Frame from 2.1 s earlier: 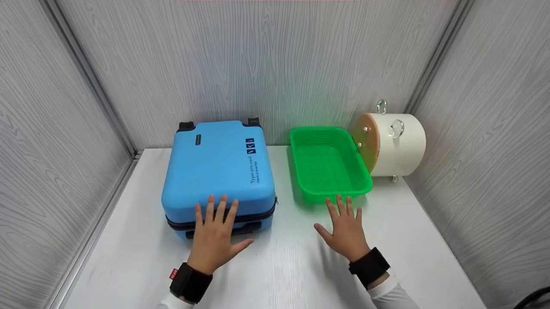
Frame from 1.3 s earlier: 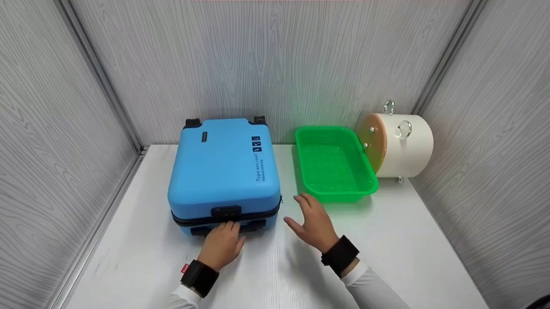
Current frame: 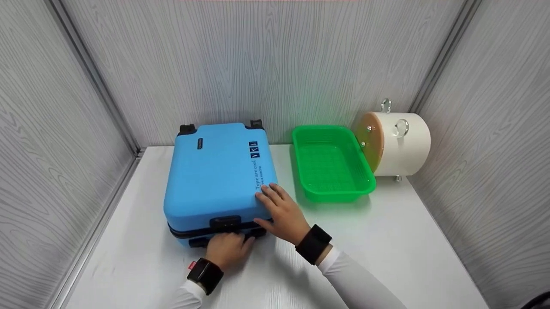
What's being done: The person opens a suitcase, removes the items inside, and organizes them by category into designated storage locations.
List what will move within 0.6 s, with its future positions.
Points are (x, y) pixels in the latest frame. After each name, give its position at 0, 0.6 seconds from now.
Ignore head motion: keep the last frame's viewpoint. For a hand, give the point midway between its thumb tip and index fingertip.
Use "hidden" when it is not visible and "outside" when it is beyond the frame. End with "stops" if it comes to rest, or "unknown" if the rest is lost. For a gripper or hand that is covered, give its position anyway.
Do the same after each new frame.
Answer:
blue suitcase: (219, 179) (231, 184)
left hand: (243, 239) (250, 248)

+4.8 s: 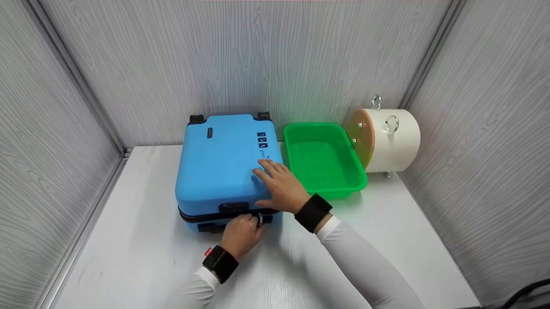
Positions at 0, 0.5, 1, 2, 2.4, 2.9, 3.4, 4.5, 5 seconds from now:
left hand: (258, 222) (255, 219) (247, 218) (190, 227) (178, 226) (172, 220) (170, 202) stops

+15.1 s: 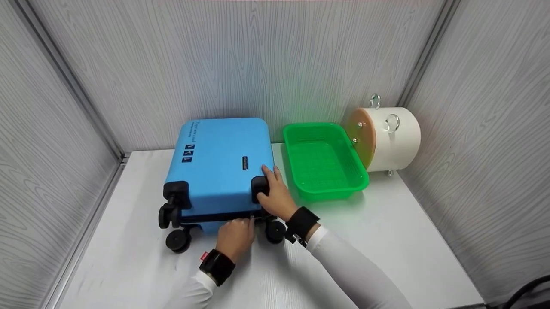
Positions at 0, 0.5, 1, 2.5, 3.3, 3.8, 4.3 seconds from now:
left hand: (247, 222) (234, 226) (201, 229) (160, 207) (171, 172) (179, 172) (178, 174)

